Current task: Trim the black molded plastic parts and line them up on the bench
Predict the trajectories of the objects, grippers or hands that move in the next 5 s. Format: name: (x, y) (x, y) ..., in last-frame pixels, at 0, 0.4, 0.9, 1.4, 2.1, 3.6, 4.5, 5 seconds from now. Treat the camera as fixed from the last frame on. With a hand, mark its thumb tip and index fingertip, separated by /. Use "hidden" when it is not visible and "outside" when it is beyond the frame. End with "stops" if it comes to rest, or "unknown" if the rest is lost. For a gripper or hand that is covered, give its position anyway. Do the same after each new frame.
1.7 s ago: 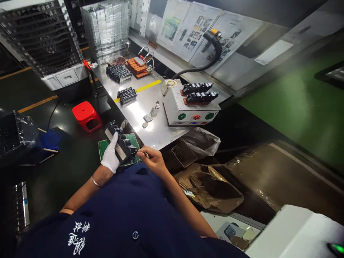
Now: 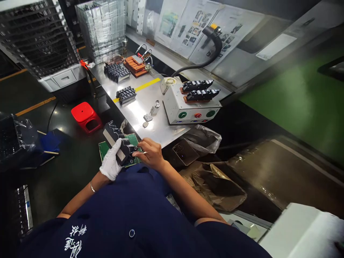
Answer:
black molded plastic part: (119, 143) (122, 147) (125, 151) (113, 139) (117, 142) stops
thin metal trimming knife: (141, 153) (138, 142) (141, 146) (145, 146) (135, 143) (136, 145) (141, 137) (136, 140)
left hand: (119, 140)/(124, 139) (118, 141)/(121, 138) (120, 143)/(123, 140) (111, 137)/(114, 131) (115, 142)/(119, 134) (114, 142)/(117, 133) stops
right hand: (131, 153)/(137, 152) (140, 142)/(138, 145) (140, 149)/(144, 154) (145, 145)/(157, 153) (135, 142)/(130, 144) (138, 147)/(131, 148) (145, 137)/(138, 140) (137, 141)/(131, 143)

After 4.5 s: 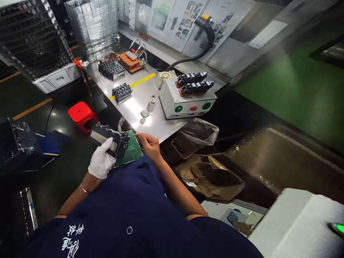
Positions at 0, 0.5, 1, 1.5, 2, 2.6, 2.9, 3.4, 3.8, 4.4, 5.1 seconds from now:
black molded plastic part: (110, 140) (111, 141) (101, 140) (99, 141) (104, 140) (103, 140) (113, 140) (117, 141) (117, 141) (108, 134) (130, 125)
thin metal trimming knife: (135, 133) (131, 136) (130, 145) (130, 143) (141, 133) (132, 142) (135, 152) (137, 149) (138, 148) (154, 140) hidden
small white wiping cloth: (145, 113) (145, 113) (145, 113) (145, 113) (145, 113) (145, 113) (145, 113) (145, 113) (145, 113) (145, 113) (152, 105)
left hand: (109, 142)/(110, 132) (110, 141)/(112, 132) (112, 143)/(104, 131) (116, 145)/(109, 134) (118, 141)/(115, 137) (119, 141)/(116, 139) (124, 145)/(123, 145) (126, 143)/(127, 144) (127, 143)/(127, 143) (118, 132)/(117, 132) (136, 123)/(135, 122)
right hand: (139, 133)/(134, 137) (131, 138)/(126, 140) (131, 145)/(137, 156) (131, 143)/(137, 153) (140, 135)/(138, 133) (131, 142)/(132, 150) (133, 157)/(145, 161) (136, 151)/(145, 157) (136, 150)/(144, 156) (153, 139)/(153, 143) (150, 112)/(152, 109)

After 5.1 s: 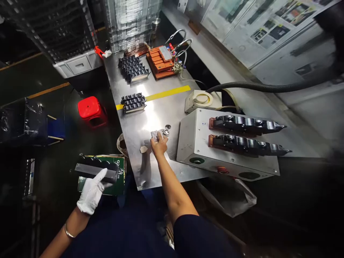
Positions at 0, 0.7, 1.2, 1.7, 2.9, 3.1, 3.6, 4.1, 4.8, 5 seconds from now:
black molded plastic part: (97, 171) (100, 162) (99, 163) (92, 167) (51, 205) (58, 208) (69, 207) (69, 203) (70, 202) (60, 216)
thin metal trimming knife: hidden hidden hidden hidden (91, 217) (82, 240) (83, 236) (81, 236) (71, 237) (58, 255)
small white wiping cloth: (156, 135) (134, 156) (126, 170) (138, 139) (130, 142) stops
left hand: (107, 168)/(107, 167) (112, 157)/(118, 157) (110, 160)/(112, 160) (103, 165)/(104, 162) (60, 220)/(70, 202) (64, 218)/(71, 208) (71, 207)/(76, 210) (72, 203)/(76, 206) (70, 197)/(74, 199) (68, 195)/(69, 200)
right hand: (154, 139)/(160, 134) (136, 159)/(137, 147) (128, 175)/(124, 162) (137, 142)/(139, 136) (87, 225)/(96, 219) (72, 253)/(90, 252) (67, 251)/(94, 227) (64, 249)/(93, 232) (57, 255)/(81, 228) (53, 253)/(50, 228)

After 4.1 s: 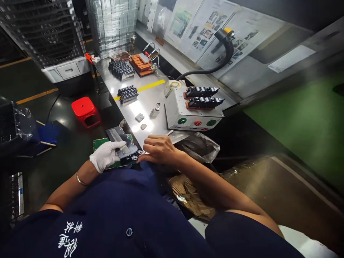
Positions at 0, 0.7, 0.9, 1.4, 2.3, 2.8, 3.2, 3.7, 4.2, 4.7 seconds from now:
black molded plastic part: (123, 143) (123, 143) (124, 145) (124, 142) (122, 159) (121, 157) (121, 158) (120, 155) (121, 157) (122, 157)
thin metal trimming knife: (143, 153) (139, 151) (140, 153) (138, 144) (136, 150) (129, 145) (131, 152) (131, 147) (135, 151) (136, 154)
left hand: (124, 143)/(129, 142) (121, 141)/(126, 139) (119, 139)/(125, 138) (118, 139)/(118, 138) (123, 146)/(124, 148) (120, 144)/(121, 146) (121, 144)/(122, 147) (120, 141)/(121, 144) (123, 144)/(123, 147) (125, 145)/(125, 148)
right hand: (135, 161)/(148, 151) (136, 159)/(141, 148) (132, 160)/(127, 142) (125, 145)/(128, 134) (132, 140)/(132, 144) (130, 145)/(135, 155) (131, 150)/(142, 158) (132, 146)/(134, 153) (138, 153)/(146, 161) (131, 162)/(144, 160)

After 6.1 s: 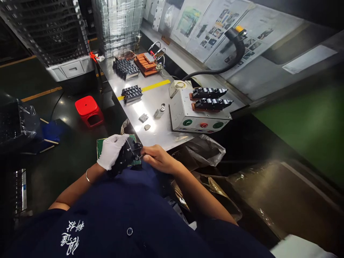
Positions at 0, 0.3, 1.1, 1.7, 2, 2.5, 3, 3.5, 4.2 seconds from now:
black molded plastic part: (126, 155) (123, 155) (123, 154) (128, 151) (128, 151) (123, 148) (145, 134) (138, 112) (135, 96)
thin metal trimming knife: (141, 156) (143, 154) (137, 146) (141, 154) (139, 154) (142, 151) (172, 142) (169, 148) (174, 135)
left hand: (128, 134)/(126, 142) (127, 130)/(125, 140) (126, 130)/(123, 139) (126, 133)/(124, 140) (126, 133)/(124, 139) (121, 128)/(124, 138) (149, 127)/(152, 133) (146, 113)/(143, 112) (173, 82)/(168, 81)
right hand: (141, 155)/(145, 160) (142, 143)/(141, 147) (138, 146)/(144, 155) (143, 152)/(148, 163) (135, 161)/(145, 159) (139, 149)/(144, 152) (159, 142)/(157, 149) (167, 152)/(165, 154) (167, 139)/(167, 141)

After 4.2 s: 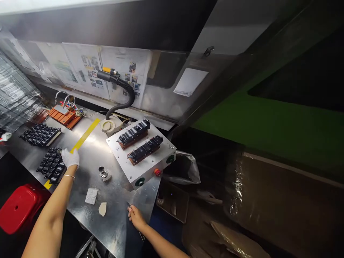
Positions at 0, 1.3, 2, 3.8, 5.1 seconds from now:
black molded plastic part: (134, 132) outside outside hidden outside
thin metal trimming knife: (130, 207) hidden (124, 224) stops
small white wiping cloth: (91, 196) (95, 199) outside (100, 186) (100, 186)
small beige pad: (103, 209) (103, 209) (103, 209) (102, 212) outside
left hand: (84, 148)/(80, 147) outside outside unknown
right hand: (129, 209)/(130, 213) (90, 205)/(91, 195) outside (97, 210)/(102, 199) outside

